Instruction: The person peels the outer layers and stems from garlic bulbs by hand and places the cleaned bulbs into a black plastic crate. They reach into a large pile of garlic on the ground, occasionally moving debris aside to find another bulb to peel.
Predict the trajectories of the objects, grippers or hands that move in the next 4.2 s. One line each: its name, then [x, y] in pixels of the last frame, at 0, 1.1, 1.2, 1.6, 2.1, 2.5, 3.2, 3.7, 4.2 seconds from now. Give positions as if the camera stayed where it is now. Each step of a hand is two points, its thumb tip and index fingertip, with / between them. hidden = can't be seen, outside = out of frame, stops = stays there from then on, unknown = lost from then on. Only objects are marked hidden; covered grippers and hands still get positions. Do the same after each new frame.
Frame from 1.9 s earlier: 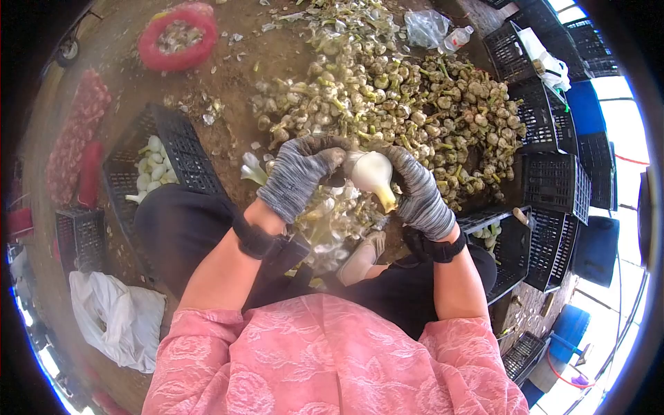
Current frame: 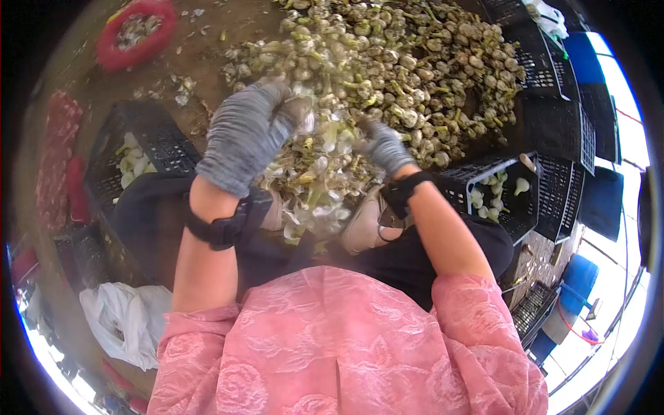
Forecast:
garlic bulb with thick green stem: hidden hidden hidden hidden hidden [327, 104] [309, 116] [305, 113] [307, 92]
heap of loose garlic peels: [316, 187] [320, 197] [318, 198] [320, 207] [314, 197] [309, 203] stops
left hand: [301, 114]/[290, 99] [314, 222]/[310, 210] [308, 196]/[304, 188] [321, 193]/[318, 175] [319, 208]/[318, 201] [343, 131]/[326, 86] [332, 150]/[302, 86] [285, 105]/[302, 84] [290, 104]/[308, 90]
right hand: [361, 149]/[362, 124] [330, 160]/[335, 144] [331, 157]/[336, 141] [341, 157]/[352, 143] [335, 151]/[339, 141] [347, 101]/[330, 118] [335, 118]/[333, 93] [352, 102]/[341, 83] [377, 103]/[357, 84]

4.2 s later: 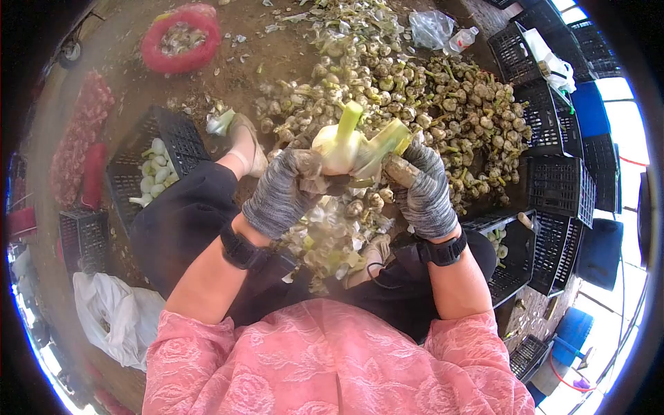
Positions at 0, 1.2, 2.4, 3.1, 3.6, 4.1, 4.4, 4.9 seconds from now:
garlic bulb with thick green stem: [337, 148] [342, 158] [332, 164] [328, 157] [330, 148] [328, 151] [320, 153] [327, 169]
left hand: [322, 156]/[337, 145] [349, 199]/[332, 128] [337, 179]/[340, 156] [328, 183]/[323, 131] [331, 180]/[332, 140] [347, 185]/[333, 133] [334, 174]/[325, 130] [333, 209]/[340, 144]
right hand: [393, 167]/[378, 147] [361, 177]/[356, 142] [364, 173]/[361, 154] [364, 173]/[357, 157] [392, 153]/[367, 143] [379, 151]/[367, 139] [383, 154]/[366, 146] [375, 166]/[373, 153]

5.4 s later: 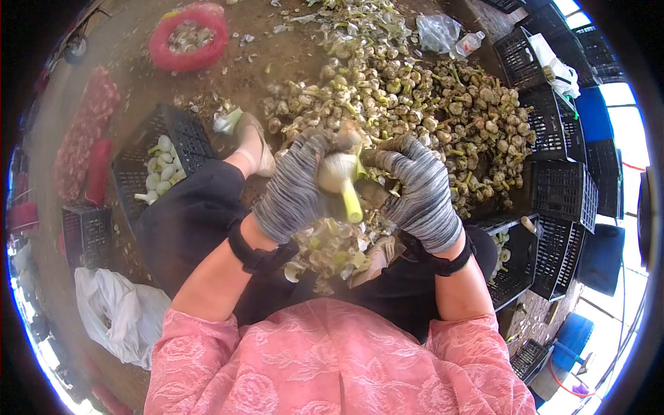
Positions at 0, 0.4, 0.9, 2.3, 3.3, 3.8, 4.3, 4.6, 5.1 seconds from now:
garlic bulb with thick green stem: [339, 174] [344, 186] [339, 176] [317, 170] [310, 167] hidden hidden hidden hidden
left hand: [362, 206]/[347, 143] [361, 213]/[356, 156] [357, 202]/[349, 148] [306, 157]/[325, 140] [290, 134]/[315, 118] [87, 171]/[97, 147] [282, 139]/[285, 115] [285, 134]/[287, 113] [355, 195]/[345, 147]
right hand: [369, 187]/[373, 159] [380, 171]/[384, 158] [369, 187]/[376, 169] [367, 164]/[365, 156] [365, 170]/[371, 137] [383, 207]/[385, 194] [372, 199]/[375, 194] [370, 209]/[369, 209] [366, 170]/[367, 151]

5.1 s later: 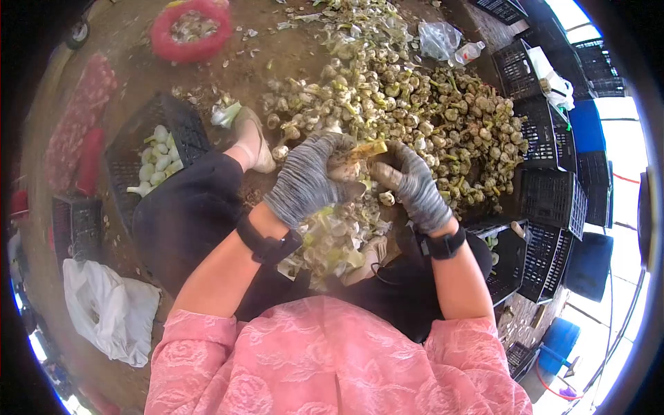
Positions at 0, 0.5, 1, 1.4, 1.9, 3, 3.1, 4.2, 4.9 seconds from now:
garlic bulb with thin yellowish stem: [348, 164] [348, 170] [349, 176] [354, 165] [355, 178] [348, 146] [350, 148] [355, 156] [357, 160]
left hand: [361, 192]/[353, 145] [361, 193]/[356, 154] [352, 190]/[352, 145] [363, 184]/[356, 141] [344, 182]/[361, 147] [349, 166]/[337, 122] [351, 170]/[341, 125] [338, 159]/[337, 144] [353, 162]/[346, 146]
right hand: [374, 168]/[372, 150] [361, 175]/[364, 150] [377, 173]/[372, 151] [385, 169]/[378, 150] [386, 191]/[382, 166] [359, 195]/[368, 152] [359, 189]/[373, 146] [366, 172]/[371, 158] [377, 166]/[376, 155]

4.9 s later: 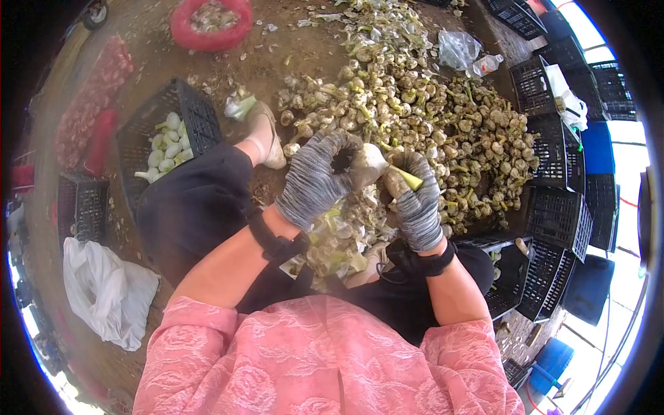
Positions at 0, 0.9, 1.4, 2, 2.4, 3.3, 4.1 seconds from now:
garlic bulb with thin yellowish stem: [369, 164] [373, 154] [371, 153] [377, 153] [367, 159] [439, 173] [487, 166]
left hand: [365, 166]/[359, 149] [356, 165]/[354, 150] [352, 159]/[353, 149] [365, 168]/[352, 152] [349, 150]/[351, 144] [415, 177]/[417, 164] [474, 162]/[475, 153]
right hand: [389, 172]/[389, 161] [385, 177]/[389, 163] [387, 173]/[390, 160] [402, 168]/[397, 159] [393, 169]/[389, 160] [453, 195]/[452, 179] [515, 185]/[508, 175]

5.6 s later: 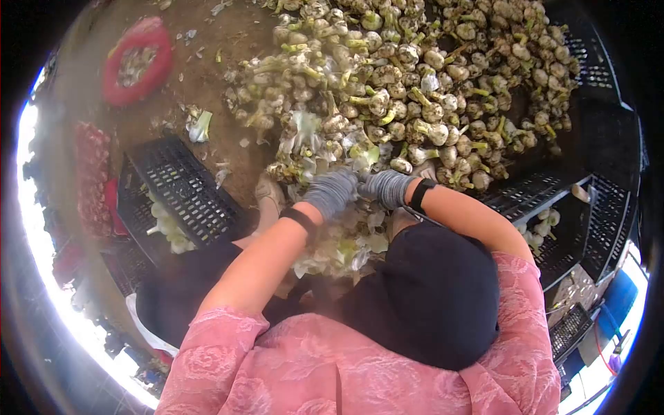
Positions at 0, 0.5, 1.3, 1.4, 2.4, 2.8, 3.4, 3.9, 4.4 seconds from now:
pale unpeeled garlic bulb: hidden hidden [429, 125] [442, 82] hidden hidden hidden hidden hidden
heap of loose garlic peels: [342, 237] [345, 222] [357, 229] [356, 228] [328, 228] [349, 206] stops
left hand: [343, 191]/[352, 180] [319, 229]/[331, 204] [360, 186]/[362, 155] [356, 182]/[359, 156] [348, 173]/[343, 152] unknown
right hand: [372, 202]/[356, 188] [397, 175]/[386, 155] [439, 122]/[436, 113] [460, 113]/[456, 103] [435, 147]/[440, 132] unknown

